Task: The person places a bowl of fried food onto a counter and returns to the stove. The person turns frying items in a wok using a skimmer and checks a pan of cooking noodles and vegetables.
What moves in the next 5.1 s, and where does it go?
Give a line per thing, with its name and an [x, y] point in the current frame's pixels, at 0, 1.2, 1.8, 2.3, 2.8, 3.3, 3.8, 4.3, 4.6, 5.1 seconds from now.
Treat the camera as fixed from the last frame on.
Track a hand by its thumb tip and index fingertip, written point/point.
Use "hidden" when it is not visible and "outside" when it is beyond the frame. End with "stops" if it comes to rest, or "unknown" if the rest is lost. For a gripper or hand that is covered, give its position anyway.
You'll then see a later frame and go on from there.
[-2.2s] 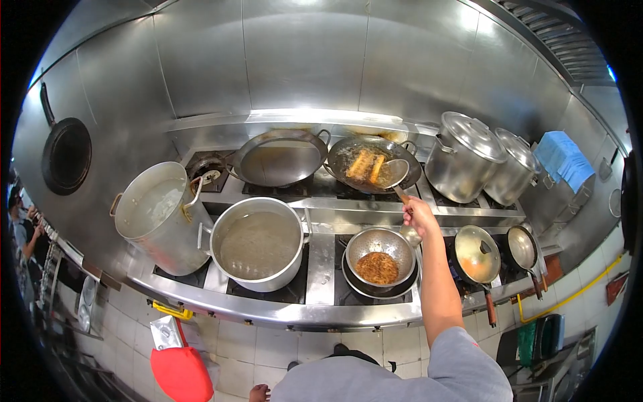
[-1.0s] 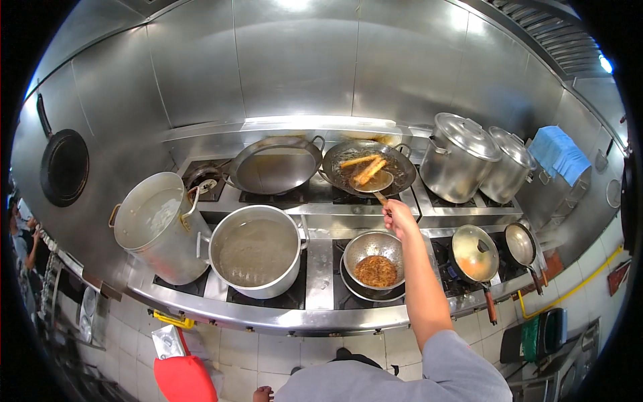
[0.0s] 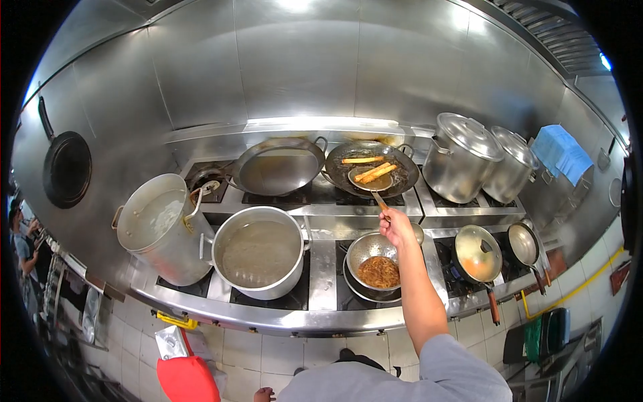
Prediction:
wire mesh skimmer with wooden handle: [374, 185] [375, 186] [396, 179] [398, 169] [382, 171] [372, 182] [390, 173] [404, 171] [390, 179] [367, 185]
bunch of fried spring rolls: [372, 170] [371, 173] [374, 170] [372, 171] [364, 169] [354, 170] [359, 170] [361, 171] [364, 170] [358, 168]
right hand: [386, 208]/[385, 208] [400, 209]/[399, 201] [415, 201]/[415, 194] [416, 203]/[418, 192] [395, 198]/[397, 191] [410, 205]/[407, 201] [417, 201]/[417, 194] [429, 196]/[432, 189] [422, 199]/[421, 194] [408, 203]/[405, 202]

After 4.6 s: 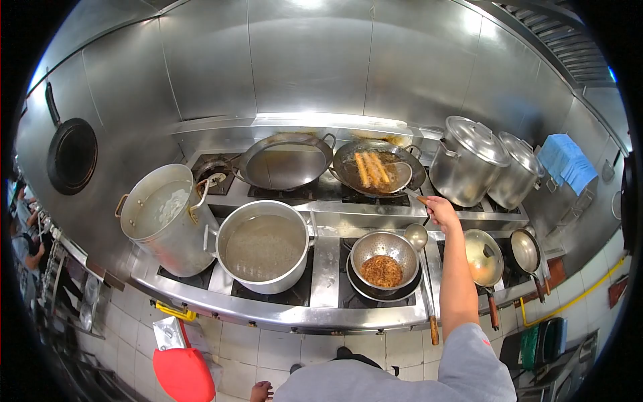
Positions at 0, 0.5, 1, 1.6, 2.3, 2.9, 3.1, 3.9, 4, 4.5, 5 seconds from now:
wire mesh skimmer with wooden handle: [398, 179] [374, 183] [390, 180] [402, 169] [386, 172] [391, 164] [386, 169] [402, 178] [399, 180] [376, 180] [378, 182]
right hand: [429, 200]/[428, 195] [415, 203]/[411, 202] [406, 205]/[407, 201] [422, 208]/[426, 198] [417, 210]/[418, 199] [421, 206]/[423, 194] [419, 209]/[420, 196] [432, 200]/[431, 195] [428, 200]/[427, 197] [401, 202]/[399, 202] [410, 206]/[408, 206]

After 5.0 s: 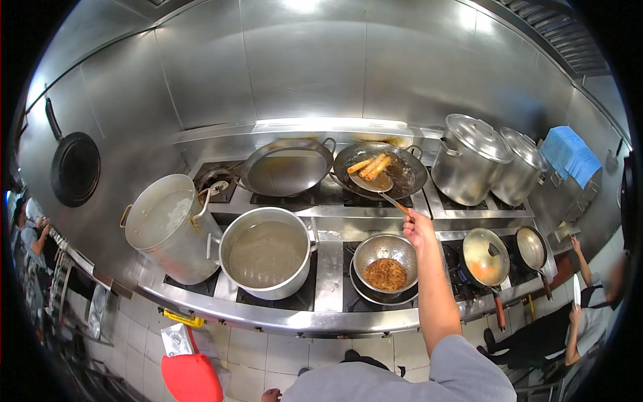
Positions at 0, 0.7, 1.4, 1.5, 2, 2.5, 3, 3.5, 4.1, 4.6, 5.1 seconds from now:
wire mesh skimmer with wooden handle: [378, 185] [388, 185] [402, 174] [402, 172] [407, 166] [396, 175] [383, 184] [393, 176] [398, 175] [397, 179] [390, 174]
right hand: [411, 208]/[409, 208] [403, 204]/[400, 205] [417, 209]/[421, 199] [420, 210]/[423, 199] [435, 214]/[436, 198] [434, 213]/[433, 200] [418, 208]/[416, 201] [418, 212]/[419, 202] [436, 213]/[436, 202] [436, 210]/[433, 203] [423, 213]/[423, 201]

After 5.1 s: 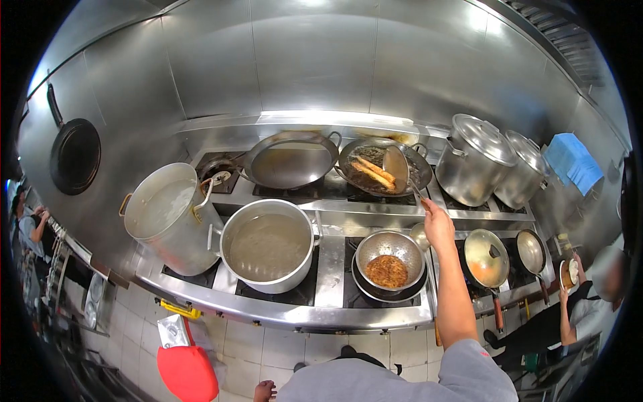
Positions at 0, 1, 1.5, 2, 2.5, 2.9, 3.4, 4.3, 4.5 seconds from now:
wire mesh skimmer with wooden handle: [398, 170] [392, 168] [408, 161] [411, 173] [393, 182] [385, 186] [385, 183] [419, 170] [400, 180]
right hand: [430, 211]/[429, 199] [419, 216]/[417, 202] [436, 209]/[440, 197] [439, 199]/[437, 196] [436, 200]/[433, 199] [424, 200]/[423, 203] [411, 205]/[410, 200] [434, 191]/[437, 186] [427, 194]/[423, 191]

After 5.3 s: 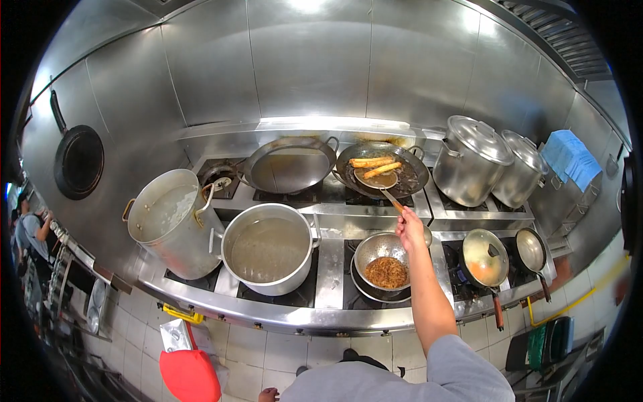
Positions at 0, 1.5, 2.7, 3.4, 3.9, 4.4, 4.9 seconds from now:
wire mesh skimmer with wooden handle: [380, 182] [375, 182] [367, 181] [395, 179] [418, 167] [394, 183] [379, 187]
right hand: [405, 208]/[404, 204] [411, 213]/[409, 213] [405, 209]/[403, 211] [414, 203]/[414, 196] [436, 199]/[441, 191] [428, 200]/[426, 198] [415, 201]/[413, 204]

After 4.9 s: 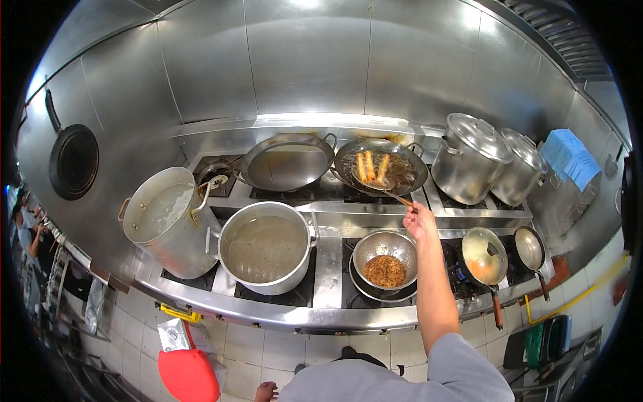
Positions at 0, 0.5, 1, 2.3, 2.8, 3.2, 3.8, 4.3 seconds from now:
wire mesh skimmer with wooden handle: [378, 185] [386, 177] [398, 169] [391, 162] [391, 155] [376, 161] [370, 166] [365, 164]
right hand: [414, 199]/[413, 203] [403, 208]/[406, 201] [424, 216]/[426, 205] [421, 168]/[416, 171] [416, 172]/[412, 172] [412, 187]/[412, 179] [397, 193]/[398, 185] [389, 186]/[388, 182]

